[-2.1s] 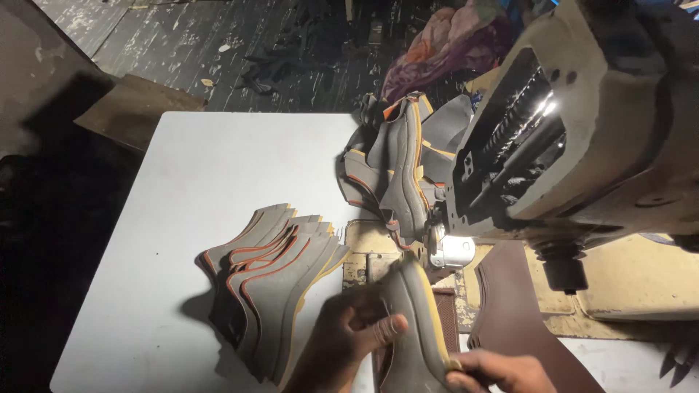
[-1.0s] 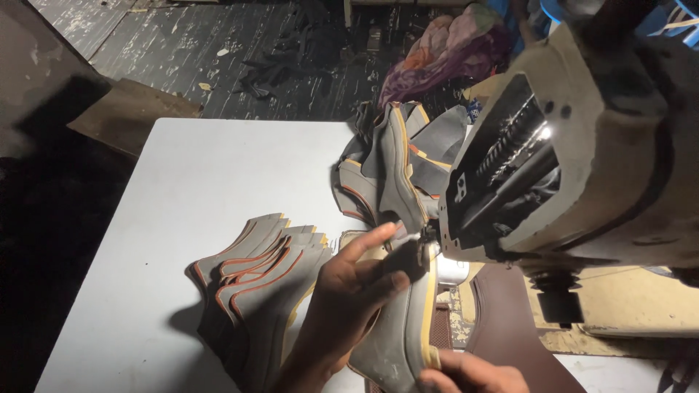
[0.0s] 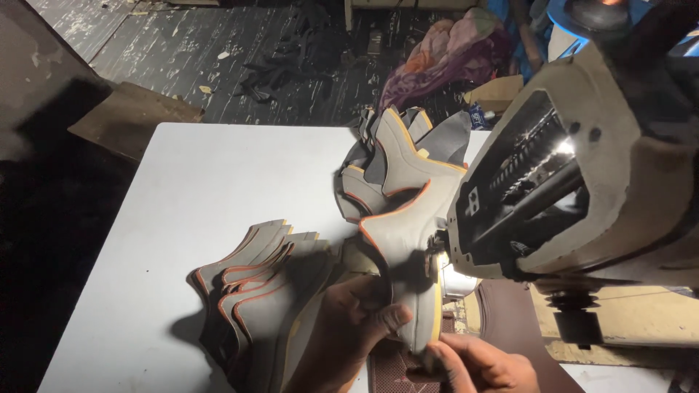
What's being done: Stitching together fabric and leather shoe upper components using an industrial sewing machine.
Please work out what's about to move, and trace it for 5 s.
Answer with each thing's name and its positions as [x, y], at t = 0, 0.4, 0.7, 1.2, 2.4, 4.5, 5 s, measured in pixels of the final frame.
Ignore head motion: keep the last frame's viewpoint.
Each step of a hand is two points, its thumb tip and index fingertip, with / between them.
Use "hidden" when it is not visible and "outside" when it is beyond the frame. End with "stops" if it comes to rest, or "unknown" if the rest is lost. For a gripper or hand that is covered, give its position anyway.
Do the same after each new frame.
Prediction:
gray shoe upper panel with yellow and orange trim: [273, 313] [273, 313] [273, 313] [298, 302] [401, 360] [395, 339] [400, 289]
brown leather lining piece: [513, 327] [513, 327] [513, 327] [522, 339] [438, 341] hidden hidden
left hand: [407, 308]/[404, 299] [416, 276]/[418, 259] [410, 246]/[410, 234] [290, 323]/[275, 286] [386, 346]/[395, 331] [396, 288]/[393, 254] [394, 327]/[390, 302]
right hand: [440, 345]/[436, 337] [446, 323]/[433, 320] [510, 344]/[516, 335] [553, 359]/[560, 349] [429, 390]/[420, 358] unknown

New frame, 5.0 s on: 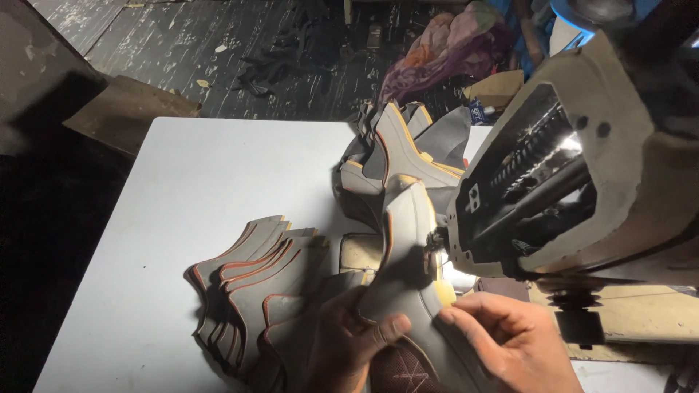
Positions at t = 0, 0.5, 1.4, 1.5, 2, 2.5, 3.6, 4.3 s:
gray shoe upper panel with yellow and orange trim: [406, 284] [410, 223] [393, 201] stops
gray shoe upper panel with yellow and orange trim: [293, 325] [293, 325] [339, 323] [336, 323] [358, 356] [411, 358] [344, 354] [358, 361]
brown leather lining piece: [515, 334] [515, 334] [515, 334] [515, 334] [506, 370] [449, 340] [417, 343] [433, 365]
left hand: [402, 321]/[397, 296] [406, 307]/[404, 289] [359, 292]/[348, 288] [332, 327]/[317, 305] [351, 330]/[342, 345] [394, 336]/[407, 336] [334, 335]/[341, 343] [351, 335]/[372, 337]
right hand: [456, 320]/[452, 311] [443, 341]/[441, 329] [518, 348]/[543, 332] [536, 370]/[568, 351] [525, 366]/[525, 346] [442, 366]/[429, 348] [398, 387]/[404, 363] [457, 366]/[458, 350]

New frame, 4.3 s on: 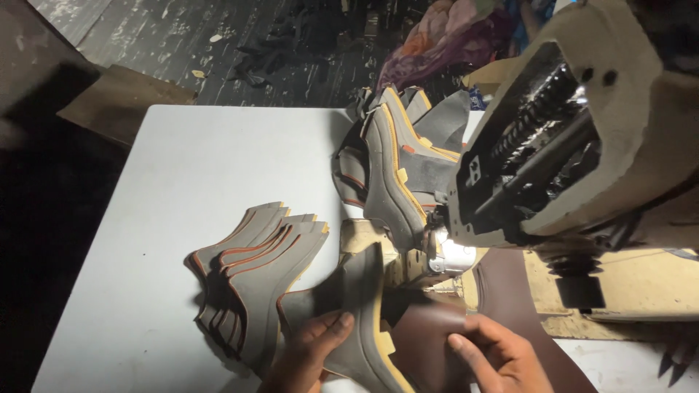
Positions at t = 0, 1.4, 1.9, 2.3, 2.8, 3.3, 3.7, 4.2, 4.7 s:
gray shoe upper panel with yellow and orange trim: [355, 336] [401, 342] [409, 334] [403, 319] [405, 266] [405, 221] [401, 219] [393, 212] [393, 212]
gray shoe upper panel with yellow and orange trim: [300, 309] [300, 309] [300, 309] [300, 309] [300, 309] [300, 309] [300, 309] [356, 324] [358, 338]
left hand: [349, 315]/[370, 317] [402, 302]/[401, 288] [417, 291]/[415, 267] [414, 259]/[405, 223] [410, 301]/[406, 273] [404, 284]/[403, 270] [407, 247]/[410, 236] [353, 298]/[329, 292] [352, 336]/[339, 333]

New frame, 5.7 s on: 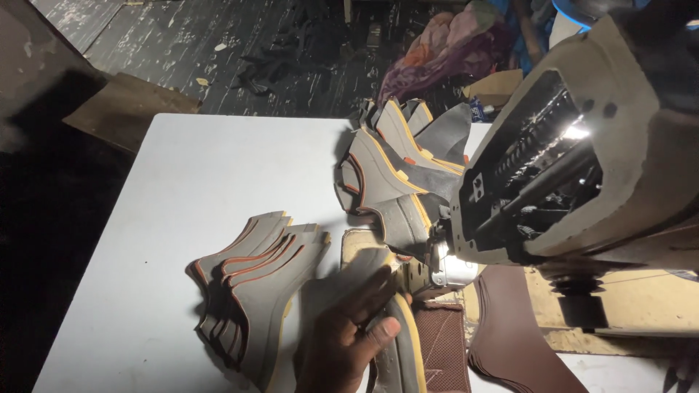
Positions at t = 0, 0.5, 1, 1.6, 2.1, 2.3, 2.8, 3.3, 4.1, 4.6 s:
gray shoe upper panel with yellow and orange trim: [398, 355] [412, 349] [404, 324] [408, 230] [402, 201] [383, 191] [411, 168] stops
gray shoe upper panel with yellow and orange trim: [319, 300] [319, 300] hidden hidden hidden hidden [359, 290] [353, 339] [348, 339] [374, 344]
brown leather lining piece: [511, 336] [511, 336] [511, 336] [511, 336] [511, 336] [511, 336] [511, 336] [511, 336] [511, 336] [528, 317]
left hand: [395, 321]/[390, 277] [420, 293]/[414, 283] [412, 276]/[405, 243] [395, 276]/[392, 266] [411, 271]/[415, 259] [408, 249]/[409, 241] [373, 284]/[365, 258] [370, 303]/[350, 296] [330, 318]/[335, 297] [351, 328]/[360, 320]

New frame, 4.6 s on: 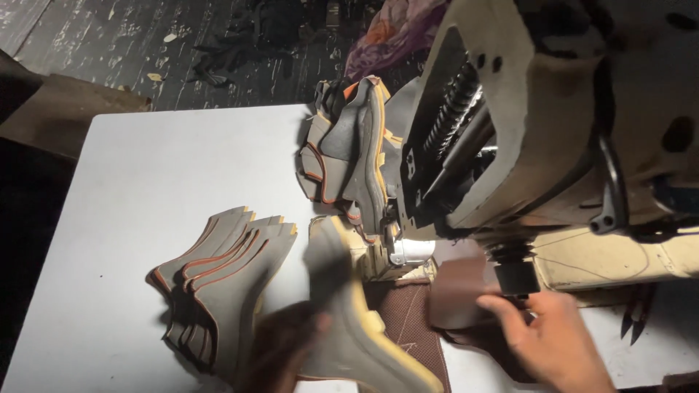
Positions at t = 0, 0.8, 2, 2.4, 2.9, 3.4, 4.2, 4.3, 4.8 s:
gray shoe upper panel with yellow and orange trim: [344, 333] [373, 345] [373, 276] [364, 215] [355, 182] [338, 154] [337, 228] stops
gray shoe upper panel with yellow and orange trim: [235, 295] [235, 295] [235, 295] [235, 295] [235, 295] [235, 295] [288, 346] [290, 347] [300, 363]
stack of gray shoe upper panels: [211, 282] [211, 282] [211, 282] [211, 282] [211, 282] [211, 282] [259, 309] [258, 305] [238, 317]
brown leather lining piece: hidden [449, 266] [449, 266] [449, 266] [449, 266] [449, 266] [479, 307] [479, 308] [394, 350]
left hand: [319, 319]/[330, 311] [351, 299]/[357, 285] [369, 308]/[360, 276] [347, 258]/[345, 248] [361, 267]/[365, 252] [362, 224]/[365, 221] [278, 318]/[249, 303] [299, 333]/[267, 314] [299, 324]/[302, 331]
right hand: [487, 306]/[491, 300] [416, 369]/[412, 353] [421, 307]/[417, 297] [411, 296]/[407, 284] [396, 304]/[388, 297] [426, 285]/[420, 280] [496, 329]/[519, 315] [502, 330]/[523, 319] [435, 345]/[430, 326]

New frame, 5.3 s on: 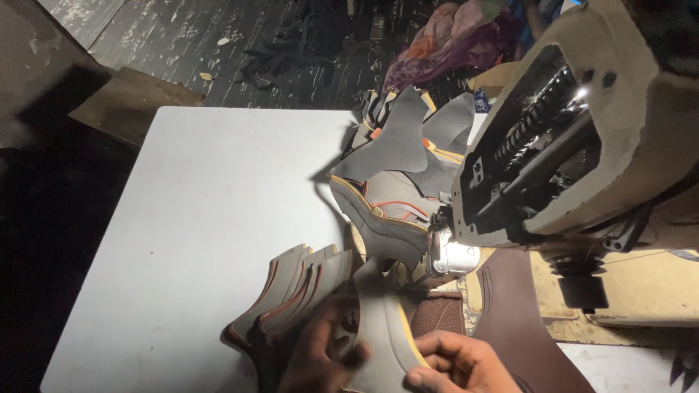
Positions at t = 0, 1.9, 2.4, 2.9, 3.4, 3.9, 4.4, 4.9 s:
gray shoe upper panel with yellow and orange trim: [384, 344] [416, 336] [410, 330] [405, 303] [408, 232] [407, 225] [398, 201] [403, 206]
left hand: [361, 334]/[352, 308] [417, 303]/[411, 280] [415, 284]/[420, 264] [414, 256]/[401, 217] [402, 259]/[399, 230] [407, 277]/[406, 263] [405, 211]/[409, 206] [341, 336]/[323, 290]

